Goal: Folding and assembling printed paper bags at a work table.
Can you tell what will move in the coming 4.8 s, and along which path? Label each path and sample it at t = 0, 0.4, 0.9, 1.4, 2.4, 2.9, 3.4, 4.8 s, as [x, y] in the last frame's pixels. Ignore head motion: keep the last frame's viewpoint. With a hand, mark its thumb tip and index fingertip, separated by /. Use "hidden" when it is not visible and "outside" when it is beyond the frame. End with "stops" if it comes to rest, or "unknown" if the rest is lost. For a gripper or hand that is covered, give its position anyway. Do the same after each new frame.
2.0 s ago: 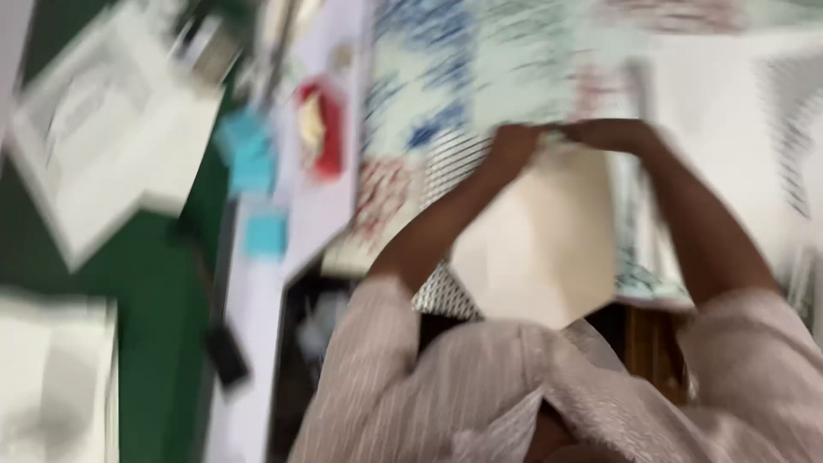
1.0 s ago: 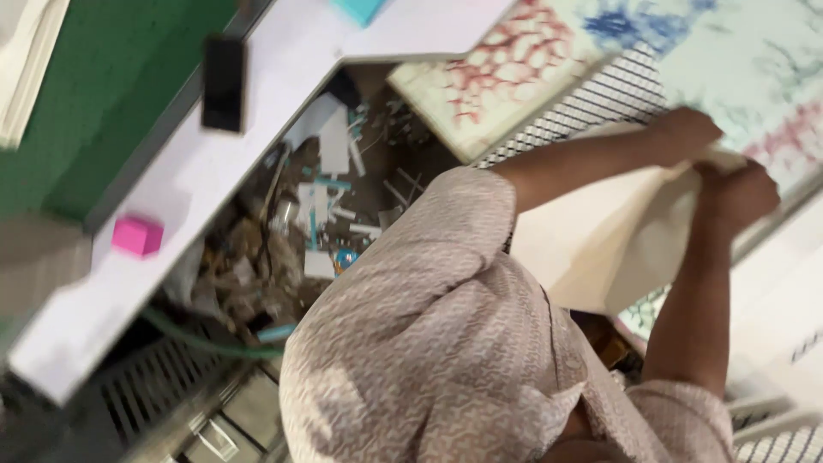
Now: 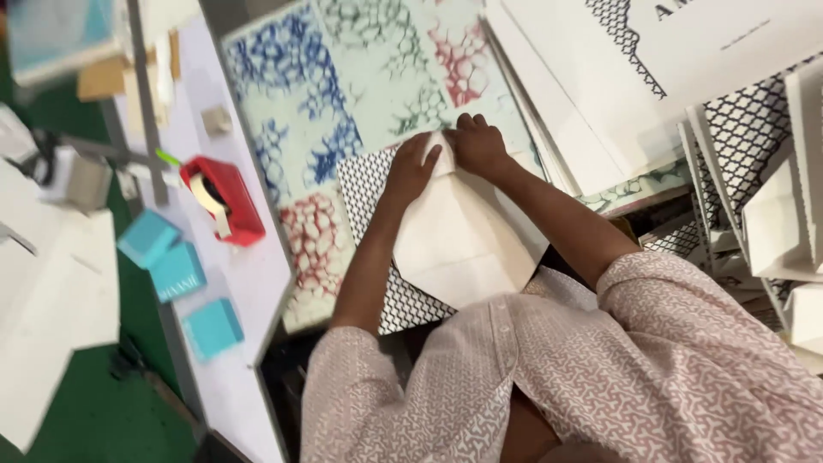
white AMBER paper bag with black lattice print: [440, 234] [433, 260] [414, 302] [434, 313] [411, 305] [460, 305] [422, 318] [430, 236]
left hand: [440, 155]/[431, 138] [438, 170]/[423, 152] [466, 275]/[458, 271] [436, 295]/[423, 288] [451, 316]/[448, 309] [459, 315]/[448, 303] [459, 313]/[447, 305] [444, 191]/[427, 156]
right hand: [451, 144]/[444, 129] [447, 162]/[447, 145] [488, 266]/[495, 261] [479, 290]/[482, 280] [483, 308]/[473, 300] [503, 307]/[497, 292] [485, 307]/[477, 298] [484, 196]/[497, 161]

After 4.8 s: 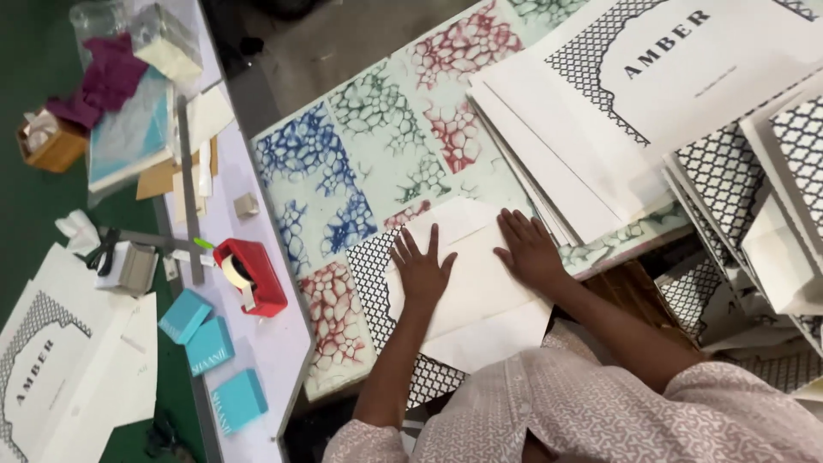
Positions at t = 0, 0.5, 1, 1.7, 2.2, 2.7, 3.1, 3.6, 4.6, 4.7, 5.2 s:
white AMBER paper bag with black lattice print: [450, 293] [413, 287] [412, 259] [406, 269] [419, 278] [425, 278] [420, 279] [424, 278] [430, 254] [435, 321] [417, 263]
left hand: [457, 248]/[436, 218] [355, 247]/[353, 259] [338, 251]/[341, 259] [335, 240]/[335, 242] [405, 214]/[358, 212] [426, 219]/[382, 193] [424, 214]/[391, 190] [411, 209]/[388, 196] [417, 183]/[404, 167] [408, 184]/[395, 166] [396, 202]/[386, 181]
right hand: [496, 247]/[502, 213] [543, 140]/[593, 36] [465, 298]/[426, 252] [448, 282]/[449, 257] [452, 280]/[438, 255] [450, 286]/[443, 259] [447, 287]/[442, 260] [441, 297]/[443, 262] [362, 228]/[362, 200] [350, 219]/[353, 189] [461, 223]/[477, 184]

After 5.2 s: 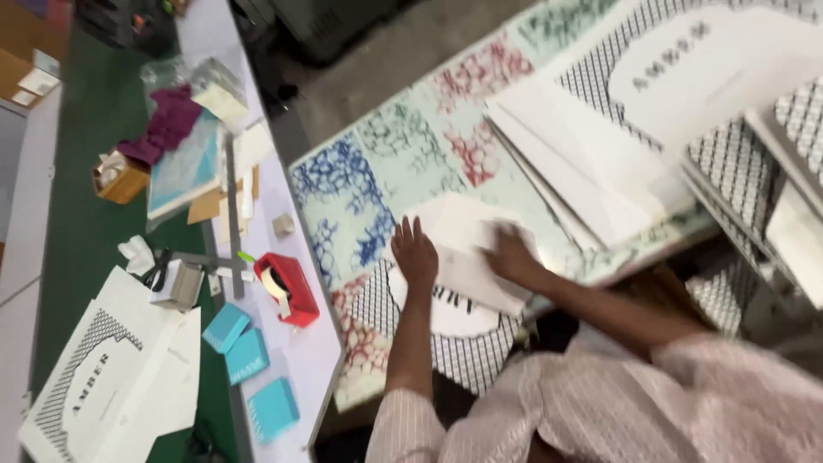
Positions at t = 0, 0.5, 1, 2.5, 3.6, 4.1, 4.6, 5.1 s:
white AMBER paper bag with black lattice print: [447, 289] [456, 308] [456, 317] [469, 294] [469, 312] [599, 110] outside outside
white AMBER paper bag with black lattice print: [669, 90] [669, 90] [669, 90] [669, 90] [669, 90] [669, 90] [669, 90] [742, 86]
left hand: [427, 231]/[417, 212] [432, 239]/[420, 226] [441, 238]/[428, 224] [462, 255]/[450, 238] [453, 255]/[433, 240] [400, 266]/[412, 264] [465, 291]/[463, 288] [465, 294]/[456, 277]
right hand: [490, 251]/[504, 213] [495, 278]/[480, 245] [491, 289]/[480, 255] [416, 180]/[421, 200] [522, 318]/[513, 279] [783, 214]/[786, 180] outside [648, 192]/[661, 160]

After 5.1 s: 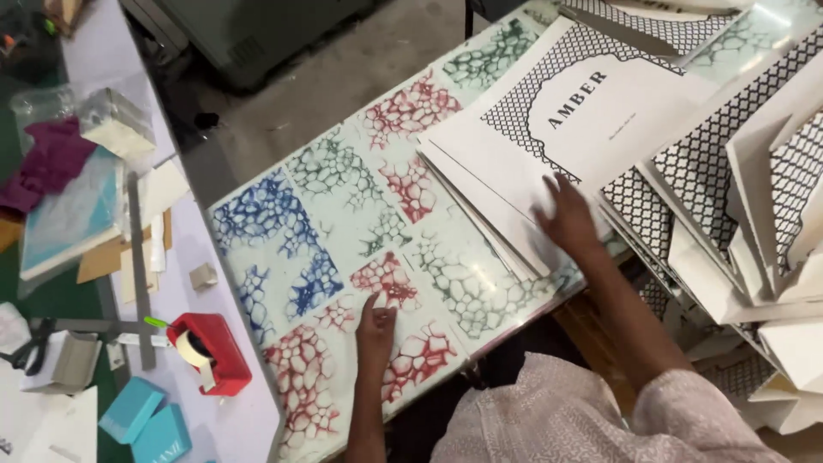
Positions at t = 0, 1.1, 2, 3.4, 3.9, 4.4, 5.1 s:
white AMBER paper bag with black lattice print: [572, 126] [453, 242] [475, 273] [376, 276] [367, 285] [306, 362] [335, 259]
left hand: [389, 313]/[380, 296] [351, 324]/[339, 311] [370, 246]/[351, 218] [398, 377]/[345, 337] [374, 376]/[366, 409] [332, 402]/[285, 388] [364, 338]/[354, 340]
right hand: [539, 208]/[546, 181] [505, 212]/[533, 181] [552, 232]/[557, 220] [396, 370]/[397, 344] [373, 384]/[378, 362] [423, 364]/[429, 344] [408, 266]/[420, 256]

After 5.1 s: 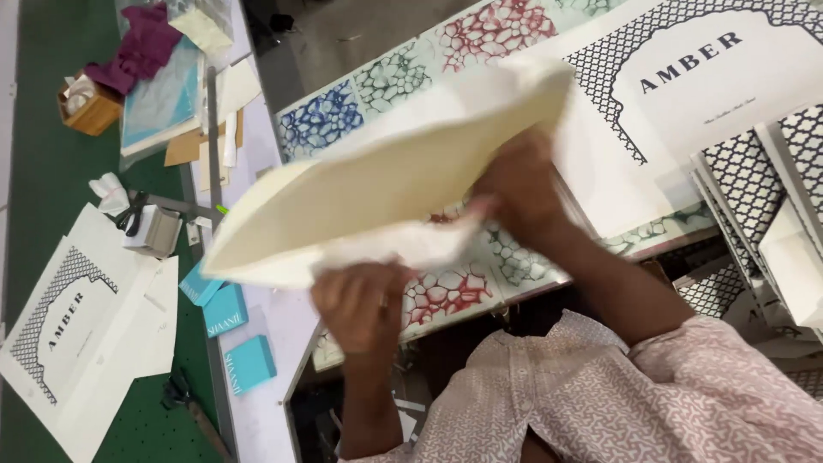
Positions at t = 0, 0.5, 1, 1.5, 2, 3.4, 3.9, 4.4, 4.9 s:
white AMBER paper bag with black lattice print: [392, 186] [375, 163] [409, 164] [337, 198] [418, 264] [418, 219] [440, 225] [432, 202] [448, 230]
left hand: [410, 271]/[400, 272] [448, 298]/[441, 294] [494, 329]/[463, 313] [466, 293]/[461, 255] [275, 348]/[279, 325] [383, 319]/[352, 318] [373, 338]/[360, 300] [399, 262]/[360, 252] [406, 291]/[372, 271]
right hand: [470, 207]/[485, 196] [456, 256]/[469, 234] [498, 305]/[491, 278] [449, 313]/[431, 247] [577, 232]/[571, 227] [540, 231]/[513, 205] [575, 265]/[550, 226] [520, 210]/[527, 181] [489, 178]/[509, 142]

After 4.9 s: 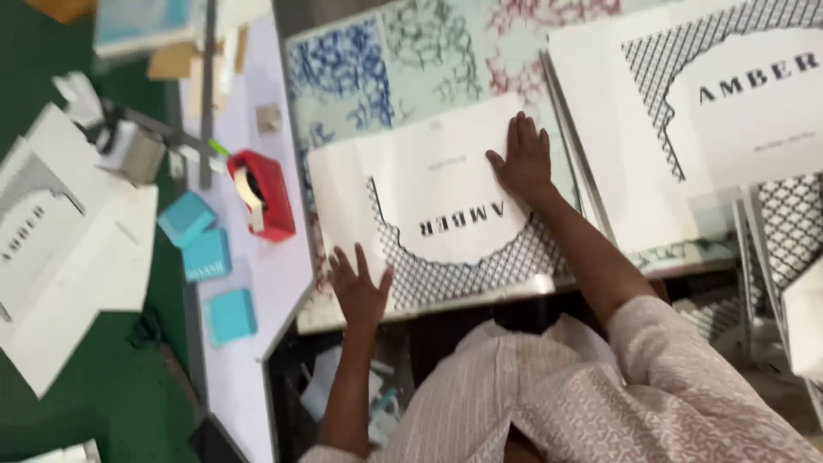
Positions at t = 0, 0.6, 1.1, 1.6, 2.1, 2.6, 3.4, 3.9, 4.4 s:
white AMBER paper bag with black lattice print: [437, 206] [448, 212] [419, 201] [423, 186] [430, 185] [437, 195] [438, 205] [448, 190] [452, 181]
left hand: [387, 267]/[352, 243] [370, 168]/[330, 157] [342, 190]/[303, 187] [356, 263]/[319, 257] [343, 263]/[351, 254] [389, 212]/[368, 195] [388, 168]/[366, 144] [434, 191]/[405, 168] [397, 243]/[363, 233]
right hand: [486, 152]/[513, 115] [502, 144]/[531, 107] [493, 208]/[526, 165] [509, 195]/[542, 162] [524, 179]/[523, 187] [494, 213]/[500, 179] [452, 129]/[468, 89] [486, 229]/[504, 193] [527, 194]/[553, 168]

